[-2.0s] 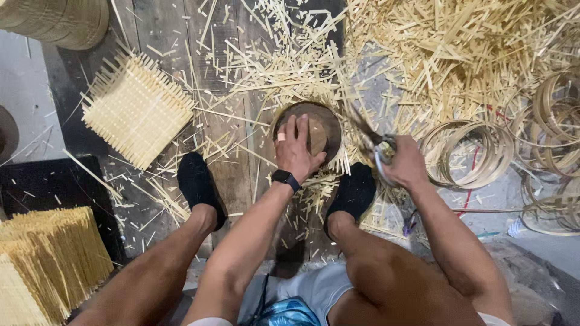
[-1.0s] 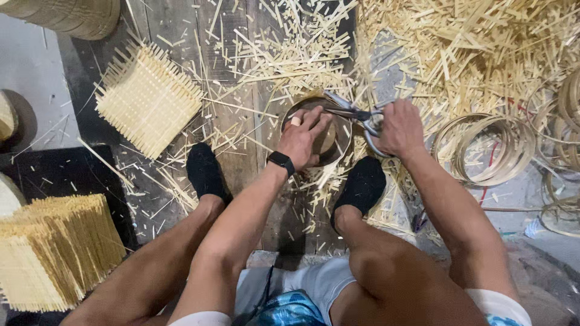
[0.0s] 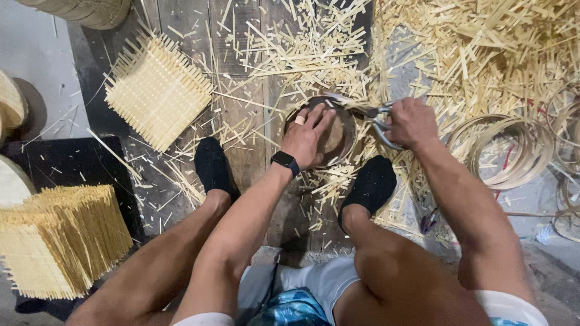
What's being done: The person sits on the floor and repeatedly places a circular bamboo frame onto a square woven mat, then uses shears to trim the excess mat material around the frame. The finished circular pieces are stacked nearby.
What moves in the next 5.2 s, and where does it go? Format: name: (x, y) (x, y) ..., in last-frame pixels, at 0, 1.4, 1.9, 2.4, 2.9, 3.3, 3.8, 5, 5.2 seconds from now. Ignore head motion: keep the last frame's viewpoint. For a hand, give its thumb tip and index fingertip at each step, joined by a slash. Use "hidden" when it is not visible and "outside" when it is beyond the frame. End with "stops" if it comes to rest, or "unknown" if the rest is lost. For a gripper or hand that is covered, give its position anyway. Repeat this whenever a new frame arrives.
large metal shears: (372, 113) (371, 111) (373, 111) (371, 109) (361, 109) (408, 88) (430, 88) stops
round dark wooden mold: (322, 131) (317, 125) (319, 125) (319, 127) (319, 129) (320, 129) (331, 136) (328, 122) (323, 116)
round woven bamboo tray: (322, 132) (317, 126) (319, 126) (319, 128) (319, 130) (320, 130) (331, 136) (328, 124) (323, 116)
left hand: (319, 155)/(332, 109) (327, 156)/(322, 108) (336, 150)/(318, 104) (324, 158)/(331, 111) (325, 160)/(329, 113) (326, 147)/(324, 106) (324, 103)/(322, 99) (302, 140)/(301, 142) (306, 142)/(306, 148)
right hand: (382, 120)/(398, 116) (384, 122)/(400, 117) (380, 123)/(403, 115) (381, 122)/(403, 115) (374, 124)/(394, 106) (406, 110)/(426, 110) (363, 125)/(367, 122) (358, 141)/(358, 143) (350, 135)/(351, 139)

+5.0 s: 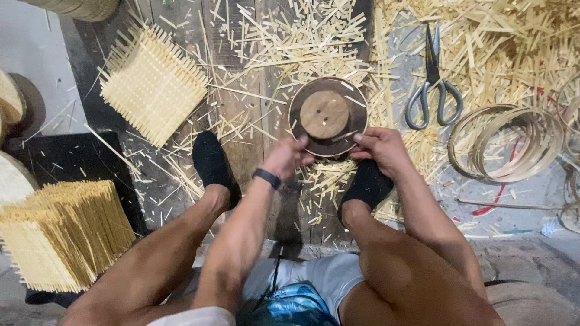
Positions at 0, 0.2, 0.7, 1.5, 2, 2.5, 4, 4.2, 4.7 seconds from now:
round dark wooden mold: (327, 116) (323, 110) (341, 123) (360, 131) (346, 132) (301, 114) hidden hidden hidden
round woven bamboo tray: (327, 118) (323, 110) (331, 112) (268, 142) hidden hidden hidden hidden hidden
square woven bamboo mat: (154, 85) (154, 85) (154, 85) (154, 85) (154, 85) (154, 85) (293, 119) (305, 107) (305, 115)
left hand: (301, 135)/(301, 137) (306, 137)/(306, 143) (308, 139)/(304, 126) (239, 144)/(238, 144) (314, 113)/(310, 113) (217, 101)/(209, 92) (298, 159)/(302, 154) (290, 140)/(277, 126) (273, 127)/(265, 125)
right hand: (358, 135)/(358, 138) (350, 129)/(351, 133) (336, 138)/(363, 112) (371, 144)/(376, 114) (367, 139)/(351, 124) (338, 132)/(333, 127) (346, 117)/(345, 119) (339, 121)/(346, 118) (341, 121)/(347, 118)

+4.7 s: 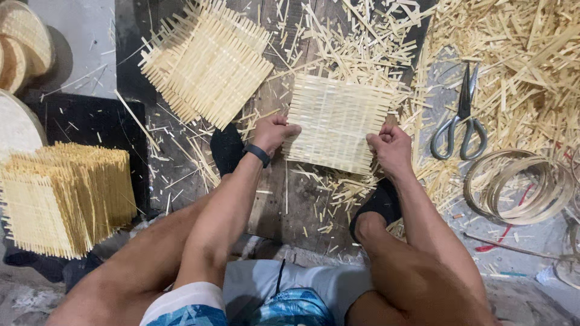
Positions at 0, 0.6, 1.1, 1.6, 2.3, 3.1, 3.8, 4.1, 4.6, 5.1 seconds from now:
square woven bamboo mat: (338, 123) (339, 123) (351, 124) stops
thin bamboo hoop: hidden hidden hidden hidden hidden outside outside (543, 122) (396, 202) (392, 225)
bunch of bamboo hoops: (524, 187) (524, 187) (524, 187) (554, 193) outside outside stops
left hand: (298, 129)/(291, 126) (299, 129)/(294, 124) (292, 128)/(287, 119) (279, 118)/(274, 111) (305, 112)/(302, 104) (308, 114)/(306, 107) (326, 121)/(323, 109) (444, 193)/(456, 153) (363, 142)/(368, 162) (375, 95)/(377, 155)
right hand: (368, 136)/(374, 135) (371, 134)/(378, 131) (446, 148)/(455, 146) (530, 207)/(532, 199) outside outside outside (522, 178)/(503, 170) (408, 174)/(433, 156) (372, 158)/(385, 160)

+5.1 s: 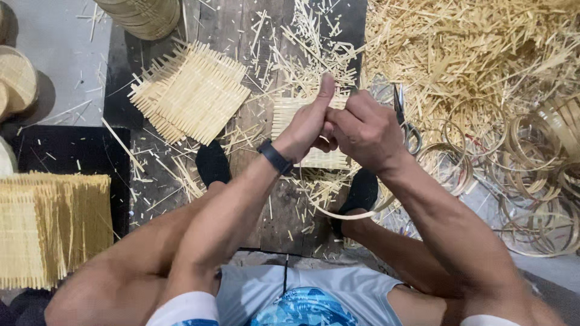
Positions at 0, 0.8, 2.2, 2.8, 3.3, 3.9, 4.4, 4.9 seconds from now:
thin bamboo hoop: (352, 172) (328, 133) (300, 130) stops
left hand: (322, 77)/(331, 126) (285, 80)/(279, 101) (268, 131)/(264, 127) (269, 130)/(265, 127) (270, 135)/(266, 132) (299, 104)/(298, 102) stops
right hand: (328, 121)/(337, 121) (371, 95)/(379, 115) (331, 126)/(334, 121) (331, 126)/(335, 123) (330, 130)/(331, 128) (296, 161)/(295, 173) (298, 164)/(300, 170) (308, 95)/(310, 97)

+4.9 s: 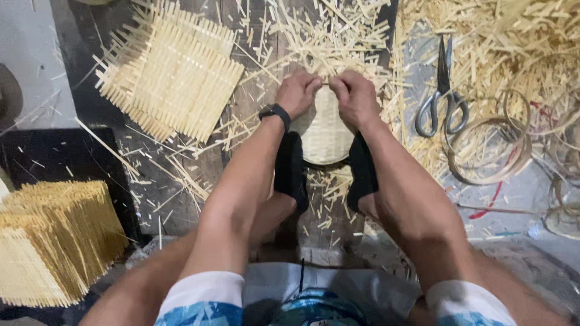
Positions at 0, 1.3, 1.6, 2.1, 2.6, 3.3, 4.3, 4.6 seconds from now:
large metal shears: (443, 90) (443, 90) (443, 90) (443, 90) (443, 90) (433, 106) (387, 129) (394, 125)
square woven bamboo mat: (326, 122) (328, 113) (342, 142) (331, 143) hidden hidden hidden hidden
thin bamboo hoop: (326, 124) (326, 106) (339, 133) (329, 139) (335, 133) (334, 125) (334, 129) (336, 130)
left hand: (318, 84)/(319, 81) (305, 104)/(292, 82) (316, 153)/(327, 150) (264, 141)/(265, 132) (320, 140)/(304, 119) (347, 149)/(330, 105) (350, 150)/(330, 107) (347, 156)/(340, 108)
right hand: (333, 79)/(336, 81) (534, 106)/(547, 103) (431, 154)/(435, 146) (312, 158)/(306, 120) (362, 123)/(373, 100) (425, 145)/(452, 140) (384, 142)/(404, 129) (395, 136)/(415, 129)

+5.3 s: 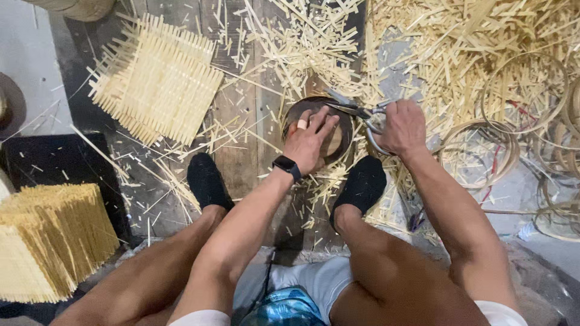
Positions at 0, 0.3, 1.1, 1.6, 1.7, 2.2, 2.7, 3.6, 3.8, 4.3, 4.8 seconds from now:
large metal shears: (364, 114) (373, 119) (371, 118) (369, 116) (362, 113) (361, 110) (363, 111) (352, 110) (358, 110) (392, 85) (364, 134)
left hand: (319, 159)/(331, 114) (335, 155)/(317, 110) (331, 155)/(312, 111) (318, 160)/(324, 115) (316, 160)/(326, 115) (324, 159)/(318, 108) (326, 153)/(317, 105) (306, 160)/(333, 118) (303, 159)/(332, 120) (316, 168)/(320, 124) (328, 148)/(293, 117)
right hand: (369, 131)/(395, 116) (380, 127)/(398, 117) (381, 125)/(397, 121) (378, 125)/(397, 119) (370, 126)/(392, 116) (369, 125)/(392, 113) (376, 123)/(392, 115) (369, 122)/(386, 111) (372, 121)/(389, 114) (377, 90)/(386, 97) (368, 137)/(376, 136)

